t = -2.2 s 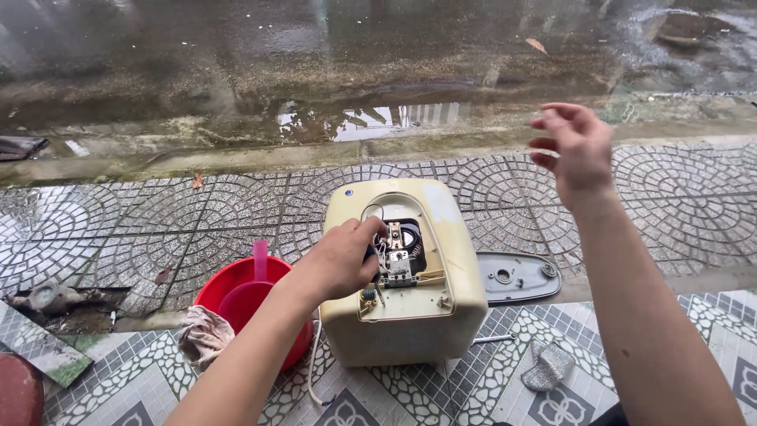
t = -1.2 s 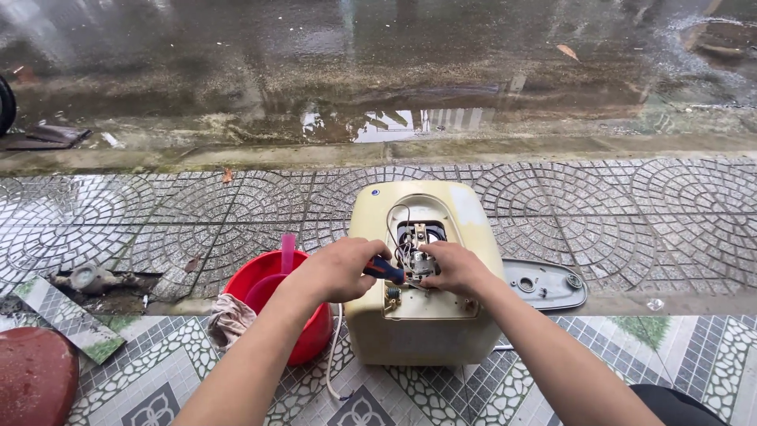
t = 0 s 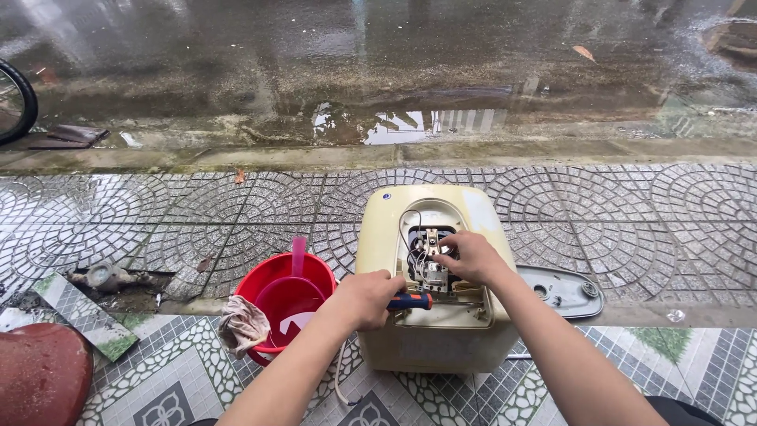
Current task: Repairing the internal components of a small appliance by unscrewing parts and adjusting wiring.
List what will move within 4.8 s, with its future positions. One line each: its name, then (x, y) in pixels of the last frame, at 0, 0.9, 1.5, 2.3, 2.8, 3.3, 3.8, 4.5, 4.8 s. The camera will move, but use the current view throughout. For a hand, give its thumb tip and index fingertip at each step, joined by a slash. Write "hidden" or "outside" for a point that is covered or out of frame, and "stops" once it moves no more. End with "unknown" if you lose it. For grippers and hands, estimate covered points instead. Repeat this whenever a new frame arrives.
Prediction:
blue and orange screwdriver: (426, 301) (425, 294) (420, 287) (420, 287) (430, 297) (401, 296) (405, 296) (420, 292) (425, 294)
metal socket wrench: (518, 356) (518, 356) (518, 356) (518, 356) (518, 356) (518, 356) (518, 356) (532, 336) (635, 247)
right hand: (437, 256)/(437, 245) (439, 240)/(439, 237) (432, 237)/(435, 236) (433, 232)/(435, 229) (474, 253)/(492, 240) (533, 282)/(527, 288) (526, 338)/(517, 335) (538, 353)/(540, 351) (610, 239)/(606, 245)

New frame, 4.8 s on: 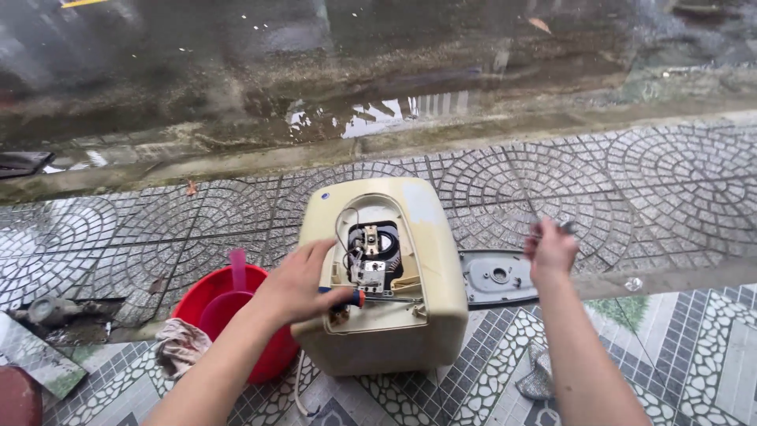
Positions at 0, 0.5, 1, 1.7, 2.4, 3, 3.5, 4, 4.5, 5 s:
metal socket wrench: (556, 231) (320, 174) (340, 200) (357, 221) (356, 223) (341, 218) (355, 220) (358, 220) (356, 216) (351, 216)
left hand: (357, 287)/(337, 243) (350, 160)/(354, 169) (348, 203)/(354, 197) (355, 220)/(359, 214) (347, 217)/(355, 207) (339, 216)/(344, 201) (351, 216)/(357, 203) (357, 215)/(359, 199) (359, 215)/(355, 202) (348, 210)/(350, 194)
right hand: (541, 223)/(539, 230) (338, 199)/(338, 179) (365, 227)/(365, 220) (374, 249)/(373, 241) (374, 243)/(372, 241) (400, 220)/(399, 214) (367, 242)/(367, 232) (364, 237)/(371, 235) (368, 242)/(368, 234) (370, 251)/(373, 242)

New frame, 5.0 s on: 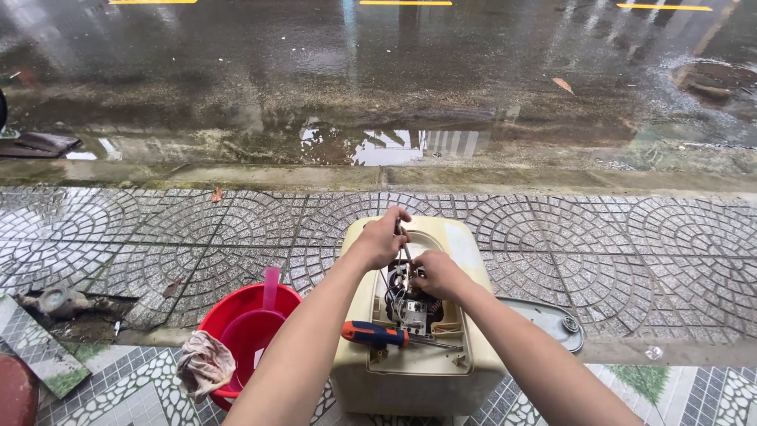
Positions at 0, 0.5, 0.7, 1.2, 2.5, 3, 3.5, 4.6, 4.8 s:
left hand: (405, 240)/(408, 224) (410, 250)/(415, 240) (416, 251)/(418, 241) (419, 250)/(415, 238) (411, 249)/(406, 238) (408, 249)/(404, 239) (406, 244)/(406, 241) (415, 253)/(413, 239) (416, 251)/(412, 240)

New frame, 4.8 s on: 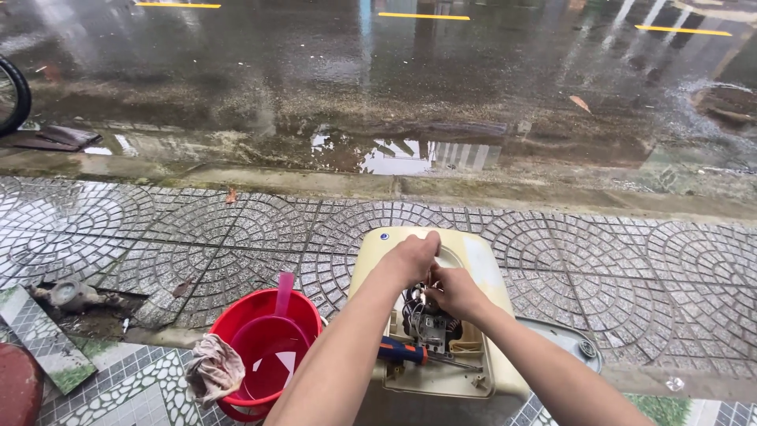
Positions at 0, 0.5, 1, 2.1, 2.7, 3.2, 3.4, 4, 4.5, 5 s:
metal socket wrench: (429, 272) (423, 266) (419, 264) (428, 270) (434, 270) (432, 270) (431, 269) (429, 255) (429, 266) (430, 269)
left hand: (437, 266)/(432, 254) (429, 260)/(424, 251) (419, 255)/(417, 246) (436, 263)/(436, 253) (438, 261)/(444, 250) (436, 259)/(440, 250) (433, 255)/(435, 247) (434, 247)/(430, 233) (433, 259)/(433, 243) (434, 262)/(432, 249)
right hand: (424, 292)/(429, 287) (428, 298)/(428, 282) (427, 294)/(432, 291) (426, 282)/(429, 279) (426, 283)/(432, 282) (427, 282)/(431, 281) (427, 281)/(431, 280) (436, 273)/(433, 264) (424, 282)/(429, 272) (426, 286)/(431, 278)

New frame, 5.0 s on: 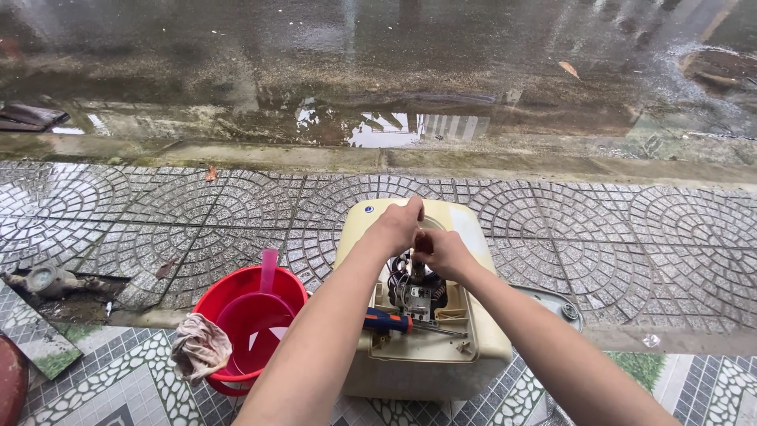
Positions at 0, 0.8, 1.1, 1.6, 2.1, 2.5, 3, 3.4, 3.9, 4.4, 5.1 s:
metal socket wrench: (416, 240) (411, 241) (413, 240) (435, 217) (417, 231) (412, 229) (412, 229) (415, 237) (410, 236) (409, 221) (412, 239)
left hand: (420, 233)/(417, 220) (417, 232)/(413, 220) (421, 233)/(422, 214) (430, 219)/(426, 211) (421, 233)/(417, 224) (417, 231)/(416, 226) (418, 230)/(421, 229) (415, 238)/(423, 240) (409, 241)/(422, 244) (414, 221)/(415, 217) (408, 241)/(422, 245)
right hand: (412, 257)/(417, 249) (413, 261)/(411, 251) (412, 258)/(415, 255) (425, 234)/(426, 234) (414, 262)/(417, 257) (414, 264)/(415, 260) (417, 259)/(420, 256) (411, 254)/(417, 253) (407, 259)/(412, 255) (408, 258)/(412, 251) (409, 263)/(416, 261)

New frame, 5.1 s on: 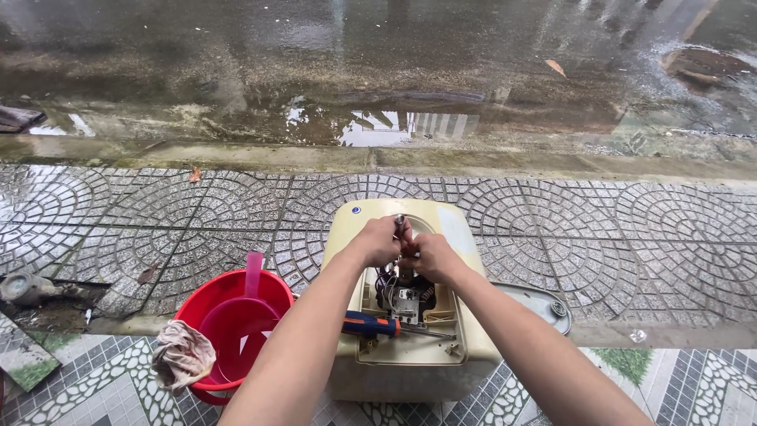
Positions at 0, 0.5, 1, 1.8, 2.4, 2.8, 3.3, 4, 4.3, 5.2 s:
left hand: (398, 241)/(412, 245) (406, 243)/(409, 243) (402, 231)/(411, 233) (403, 244)/(409, 245) (405, 241)/(407, 241) (412, 243)/(413, 240) (404, 237)/(403, 233) (408, 245)/(407, 240) (411, 251)/(408, 245) (403, 253)/(408, 254)
right hand: (399, 263)/(406, 261) (397, 264)/(404, 260) (399, 253)/(405, 252) (399, 266)/(405, 261) (395, 264)/(404, 259) (398, 264)/(400, 255) (418, 253)/(409, 249) (413, 271)/(400, 258) (418, 272)/(404, 261) (406, 262)/(409, 260)

